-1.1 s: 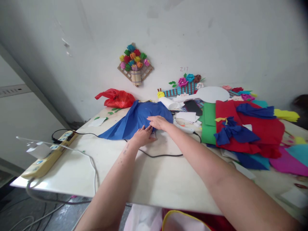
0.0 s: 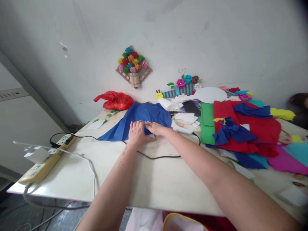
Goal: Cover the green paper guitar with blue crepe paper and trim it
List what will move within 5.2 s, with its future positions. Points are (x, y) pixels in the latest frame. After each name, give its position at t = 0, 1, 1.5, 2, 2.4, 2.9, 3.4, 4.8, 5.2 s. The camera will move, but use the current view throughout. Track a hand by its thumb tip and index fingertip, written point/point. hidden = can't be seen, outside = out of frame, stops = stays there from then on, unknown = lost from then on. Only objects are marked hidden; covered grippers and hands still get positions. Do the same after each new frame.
white hot glue gun: (180, 128) (180, 128) (180, 128) (180, 128) (180, 128) (180, 128) (180, 128) (177, 125) (181, 111)
left hand: (153, 137)/(145, 123) (157, 134)/(151, 124) (150, 125)/(150, 121) (151, 128)/(149, 121) (153, 126)/(151, 125) (151, 125)/(150, 125) (153, 126)/(153, 115) (144, 126)/(149, 117) (144, 125)/(148, 117)
right hand: (145, 127)/(143, 124) (161, 128)/(158, 127) (164, 130)/(161, 129) (164, 128)/(162, 129) (163, 121)/(160, 122) (162, 117)/(158, 117) (161, 111)/(156, 110) (180, 132)/(179, 128) (181, 116)/(180, 113)

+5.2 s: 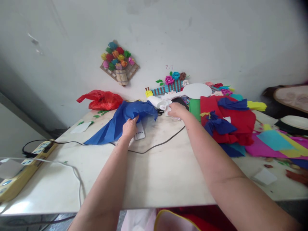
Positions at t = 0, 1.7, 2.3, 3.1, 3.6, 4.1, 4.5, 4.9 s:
large blue crepe paper sheet: (124, 118) (122, 118) (124, 118) (127, 113) (123, 113) (128, 113) stops
white hot glue gun: (169, 108) hidden (142, 109) (142, 109) (144, 107) (145, 107) stops
left hand: (134, 124)/(138, 116) (136, 118)/(138, 117) (136, 120)/(137, 114) (118, 118)/(118, 110) (135, 117)/(134, 108) (133, 117)/(133, 115) (136, 120)/(135, 118) (133, 117)/(135, 118)

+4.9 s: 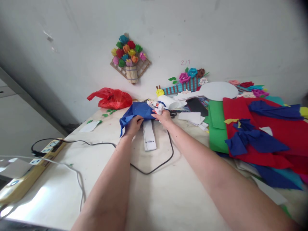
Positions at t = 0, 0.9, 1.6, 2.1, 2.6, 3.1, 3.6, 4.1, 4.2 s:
white hot glue gun: (157, 107) (162, 104) (161, 115) (161, 116) (161, 116) (160, 115) (157, 115) (154, 116) (154, 116)
right hand: (152, 115)/(152, 111) (155, 112)/(155, 108) (162, 124)/(162, 122) (163, 125)/(163, 123) (163, 124)/(164, 123) (160, 122)/(163, 121) (156, 122)/(159, 120) (152, 123)/(155, 120) (152, 123)/(154, 119)

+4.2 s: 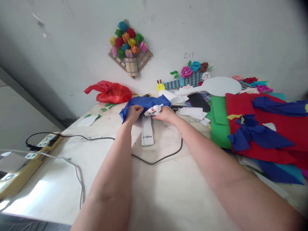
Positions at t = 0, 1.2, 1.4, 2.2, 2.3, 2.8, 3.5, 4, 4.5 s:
white hot glue gun: (154, 111) (155, 110) (154, 110) (155, 112) (155, 112) (155, 111) (155, 110) (155, 113) (161, 108)
right hand: (152, 118)/(155, 114) (153, 117)/(156, 113) (152, 117)/(155, 113) (154, 119)/(154, 116) (154, 120)/(154, 116) (154, 119)/(156, 115) (155, 118)/(157, 115) (155, 121)/(156, 119) (161, 117)/(162, 114)

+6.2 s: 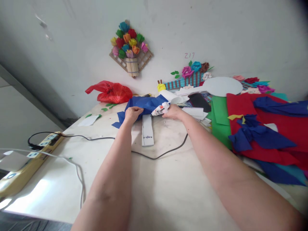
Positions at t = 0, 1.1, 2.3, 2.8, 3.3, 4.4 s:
large blue crepe paper sheet: (142, 105) (142, 105) (142, 105) (144, 107) hidden (139, 112)
white hot glue gun: (162, 109) (162, 110) (164, 109) (173, 92) (172, 88) (173, 92)
left hand: (144, 109)/(142, 112) (144, 110)/(143, 111) (144, 110)/(143, 112) (145, 117)/(144, 109) unknown
right hand: (162, 116)/(163, 113) (162, 118)/(164, 116) (166, 118)/(167, 115) (165, 100)/(170, 102) (164, 96)/(166, 96) (165, 100)/(167, 100)

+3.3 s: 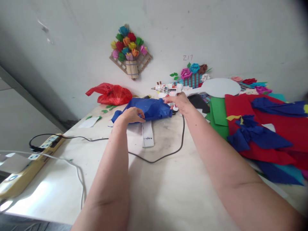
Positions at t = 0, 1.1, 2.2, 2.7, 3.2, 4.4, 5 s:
white hot glue gun: (170, 90) (171, 94) (169, 99) (164, 101) (161, 105) (162, 106) (163, 104)
right hand: (163, 98)/(165, 98) (164, 101)/(166, 101) (160, 104)/(161, 105) (157, 105)/(156, 106) (157, 109)/(156, 112) (158, 110)/(157, 113) (159, 108)/(158, 111)

